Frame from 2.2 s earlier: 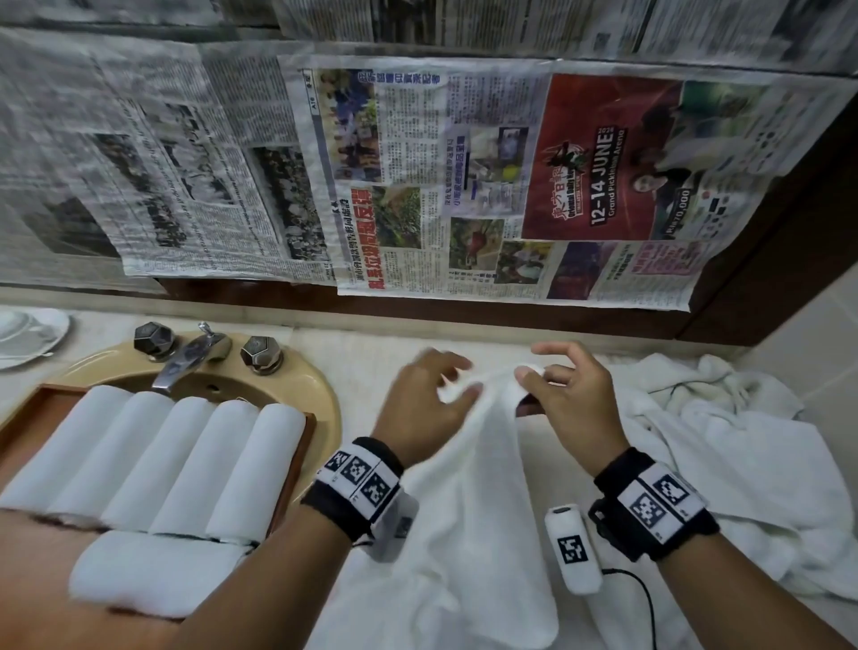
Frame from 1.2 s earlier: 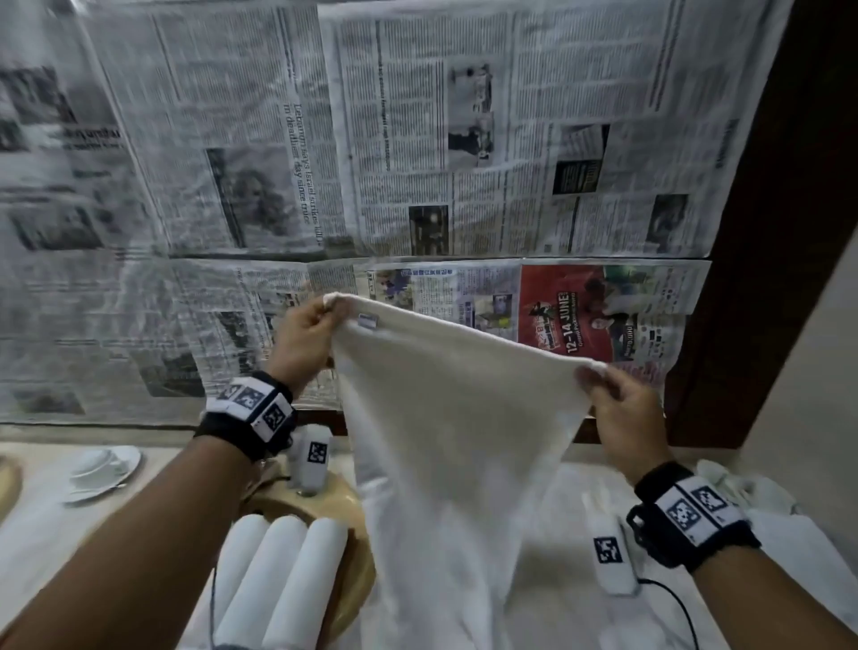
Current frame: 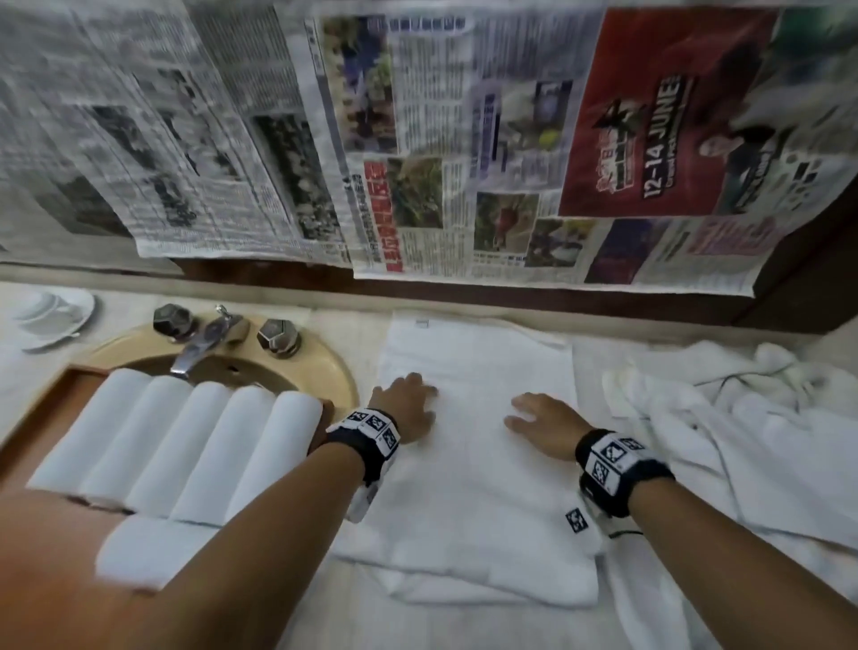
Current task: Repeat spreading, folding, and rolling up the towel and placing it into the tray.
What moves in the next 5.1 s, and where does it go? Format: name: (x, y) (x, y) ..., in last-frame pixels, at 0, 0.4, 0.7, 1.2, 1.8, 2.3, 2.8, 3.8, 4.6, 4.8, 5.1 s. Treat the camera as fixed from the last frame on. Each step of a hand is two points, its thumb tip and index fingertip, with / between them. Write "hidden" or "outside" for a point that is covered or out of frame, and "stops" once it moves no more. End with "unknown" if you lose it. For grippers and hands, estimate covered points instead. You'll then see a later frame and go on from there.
white hand towel: (472, 456) (466, 455) (461, 460) (467, 467) (462, 458) (453, 533) (449, 574) (475, 554) (468, 481) (468, 477) (470, 464)
left hand: (432, 416)/(433, 391) (364, 515)/(367, 464) (347, 546)/(346, 484) (384, 423)/(361, 385) (363, 506)/(346, 497) (365, 571)/(326, 525) (343, 618)/(312, 580) (432, 553)/(400, 493) (438, 433)/(411, 391) (461, 429)/(451, 387) (454, 391)/(437, 351)
right hand: (509, 415)/(516, 399) (543, 518)/(545, 495) (564, 569)/(574, 533) (569, 459)/(562, 434) (493, 538)/(488, 534) (506, 595)/(517, 555) outside/(537, 641) (509, 562)/(528, 504) (511, 431)/(535, 395) (479, 430)/(484, 393) (488, 389)/(501, 356)

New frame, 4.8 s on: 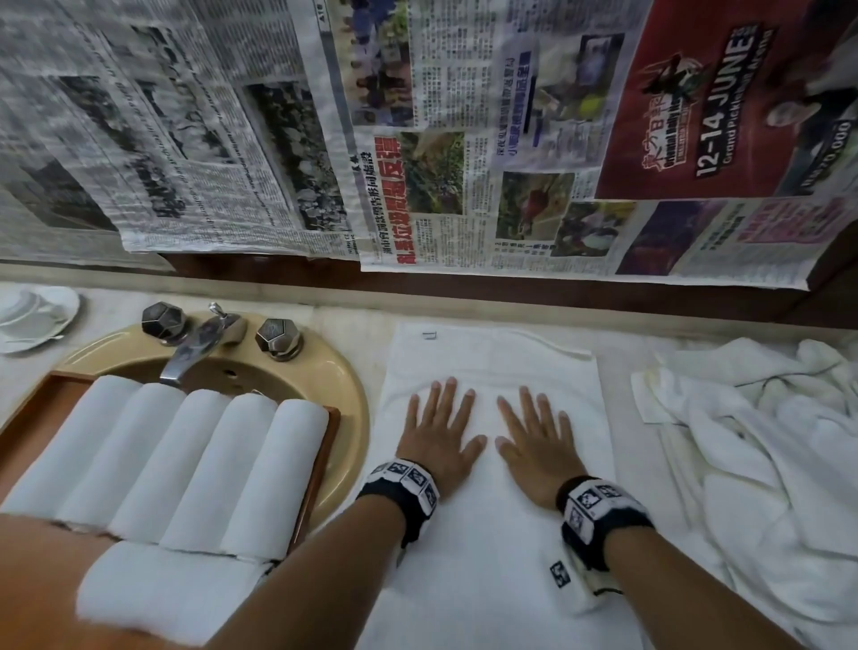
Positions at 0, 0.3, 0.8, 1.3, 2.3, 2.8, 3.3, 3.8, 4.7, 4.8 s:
white hand towel: (489, 489) (491, 475) (493, 464) (489, 490) (508, 567) (486, 505) (487, 486) (496, 491) (456, 476) (457, 472)
left hand: (481, 436)/(468, 390) (471, 395)/(451, 351) (442, 357)/(421, 324) (452, 370)/(432, 339) (479, 559)/(456, 504) (615, 497)/(592, 488) (621, 497)/(603, 480) (614, 440)/(609, 433) (409, 380)/(405, 391) (402, 381)/(400, 389)
right hand: (500, 437)/(504, 396) (509, 392)/(522, 356) (557, 368)/(572, 342) (552, 396)/(577, 366) (585, 543)/(602, 499) (624, 398)/(612, 404) (598, 385)/(602, 389) (610, 357)/(608, 349) (476, 333)/(479, 318) (475, 330)/(474, 326)

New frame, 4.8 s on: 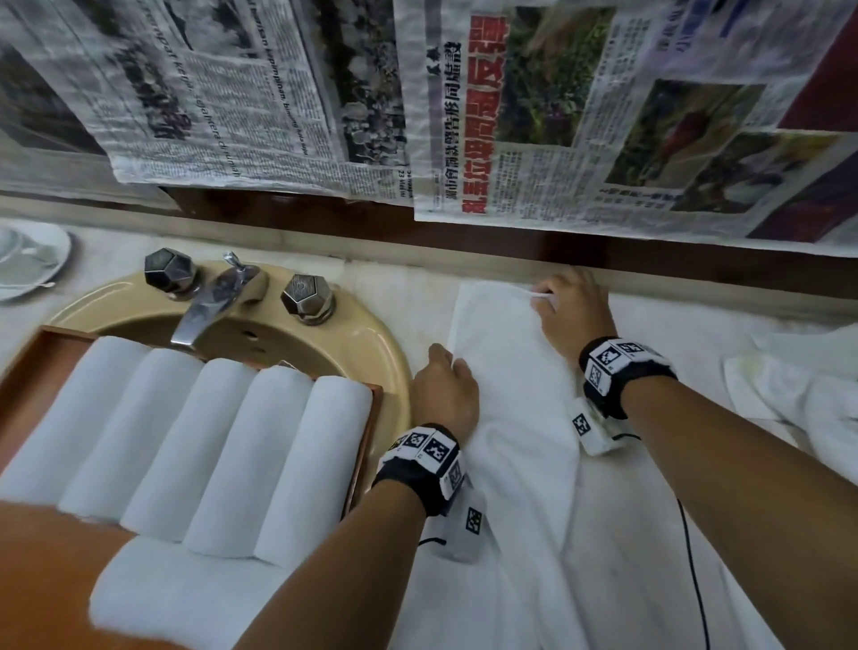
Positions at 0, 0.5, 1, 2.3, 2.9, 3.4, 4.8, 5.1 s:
white hand towel: (516, 462) (513, 470) (508, 524) (490, 601) (480, 600) (474, 567) (548, 504) (565, 488)
left hand: (455, 356)/(452, 364) (452, 375)/(450, 337) (441, 434)/(447, 390) (443, 520)/(437, 559) (420, 539)/(414, 574) (406, 546)/(390, 528) (553, 431)/(547, 381) (558, 383)/(551, 340)
right hand: (541, 297)/(537, 292) (529, 304)/(532, 281) (567, 427)/(573, 412) (548, 593)/(537, 601) (532, 607)/(546, 605) (513, 564)/(545, 500) (580, 417)/(584, 365) (593, 383)/(610, 342)

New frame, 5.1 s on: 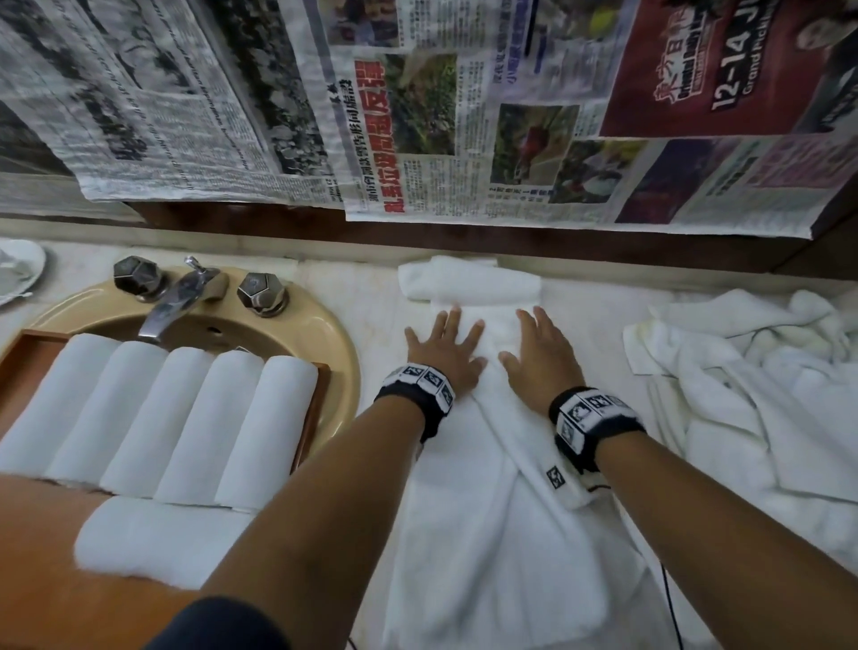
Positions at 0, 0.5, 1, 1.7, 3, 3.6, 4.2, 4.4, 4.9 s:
white hand towel: (489, 442) (488, 453) (474, 472) (466, 476) (461, 480) (462, 465) (460, 460) (465, 459) (475, 424)
left hand: (482, 354)/(477, 319) (435, 451)/(410, 425) (414, 503)/(415, 499) (423, 488)/(405, 512) (442, 442)/(408, 411) (458, 407)/(457, 365) (429, 368)/(405, 329) (460, 435)/(460, 388) (456, 384)/(443, 342)
right hand: (507, 351)/(522, 317) (555, 506)/(567, 491) (526, 512)/(541, 516) outside/(458, 635) (476, 513)/(490, 449) (487, 452)/(506, 403) (497, 404)/(529, 364) (471, 434)/(487, 388) (428, 532)/(433, 465)

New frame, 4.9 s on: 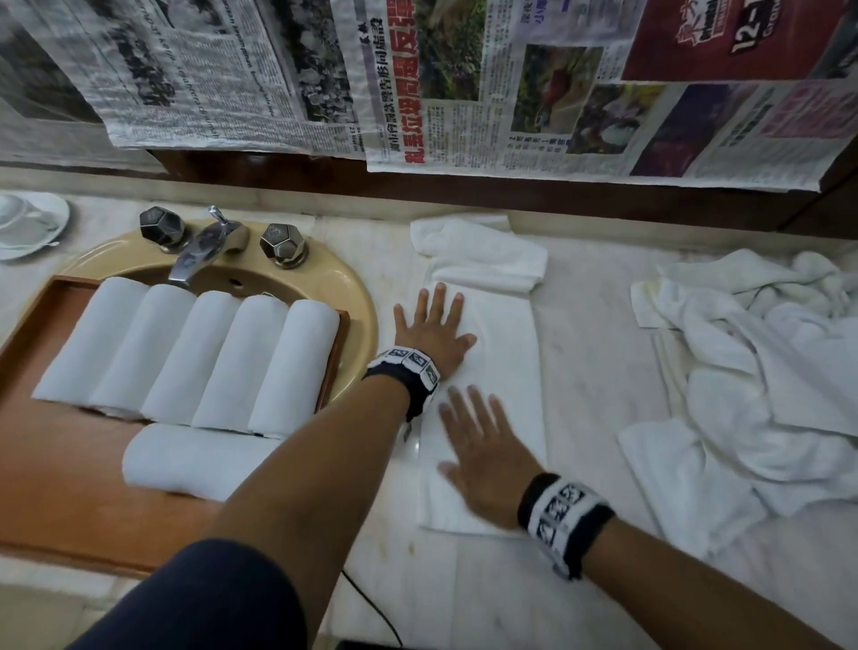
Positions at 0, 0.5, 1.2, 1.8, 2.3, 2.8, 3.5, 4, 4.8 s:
white hand towel: (488, 369) (478, 380) (469, 396) (469, 385) (469, 379) (472, 371) (473, 355) (475, 364) (480, 370)
left hand: (470, 333)/(457, 295) (453, 396)/(445, 354) (456, 560)/(451, 534) (434, 528)/(440, 532) (449, 493)/(447, 494) (445, 505)/(443, 507) (461, 442)/(452, 443) (455, 465)/(449, 461) (461, 468)/(456, 457)
right hand: (444, 462)/(449, 405) (496, 467)/(513, 418) (482, 544)/(484, 544) (474, 545)/(488, 539) (483, 494)/(484, 491) (491, 509)/(488, 509) (498, 498)/(487, 485) (491, 515)/(481, 500) (505, 533)/(487, 515)

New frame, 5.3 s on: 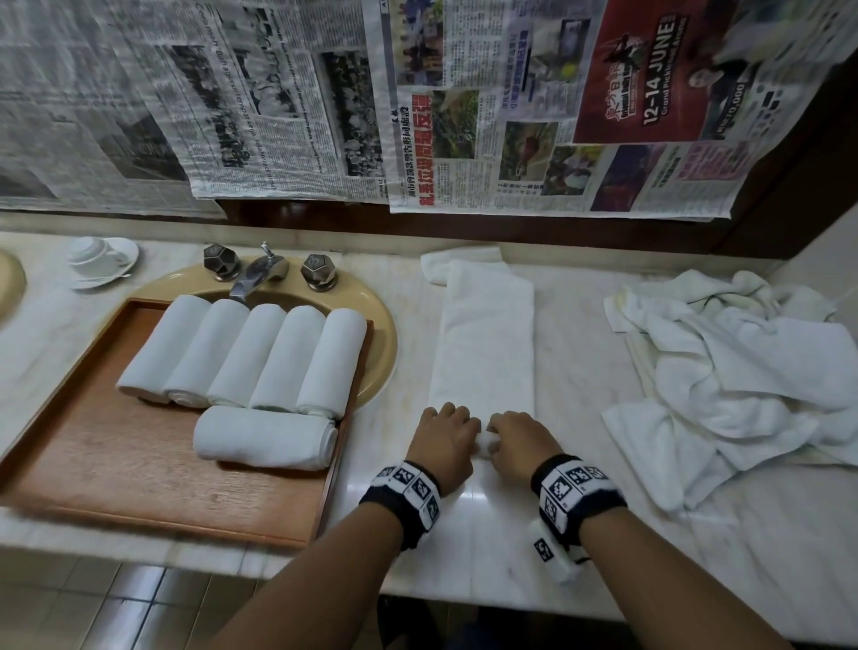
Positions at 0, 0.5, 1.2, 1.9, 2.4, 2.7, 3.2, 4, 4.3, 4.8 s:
white hand towel: (484, 359) (485, 349) (486, 336) (487, 328) (477, 377) (479, 372) (478, 363) (479, 347) (478, 334) (477, 327)
left hand: (457, 455)/(466, 447) (472, 433)/(472, 423) (478, 398)/(474, 395) (481, 376)/(482, 367) (466, 469)/(472, 460) (474, 441)/(467, 441) (461, 456)/(471, 433) (464, 411)/(473, 394) (475, 371)/(471, 370) (470, 372)/(472, 361)
right hand: (496, 442)/(492, 436) (506, 453)/(491, 440) (510, 442)/(493, 420) (512, 425)/(499, 402) (490, 462)/(495, 458) (500, 479)/(492, 446) (492, 427)/(489, 433) (493, 391)/(488, 386) (507, 413)/(490, 385) (488, 357)/(487, 355)

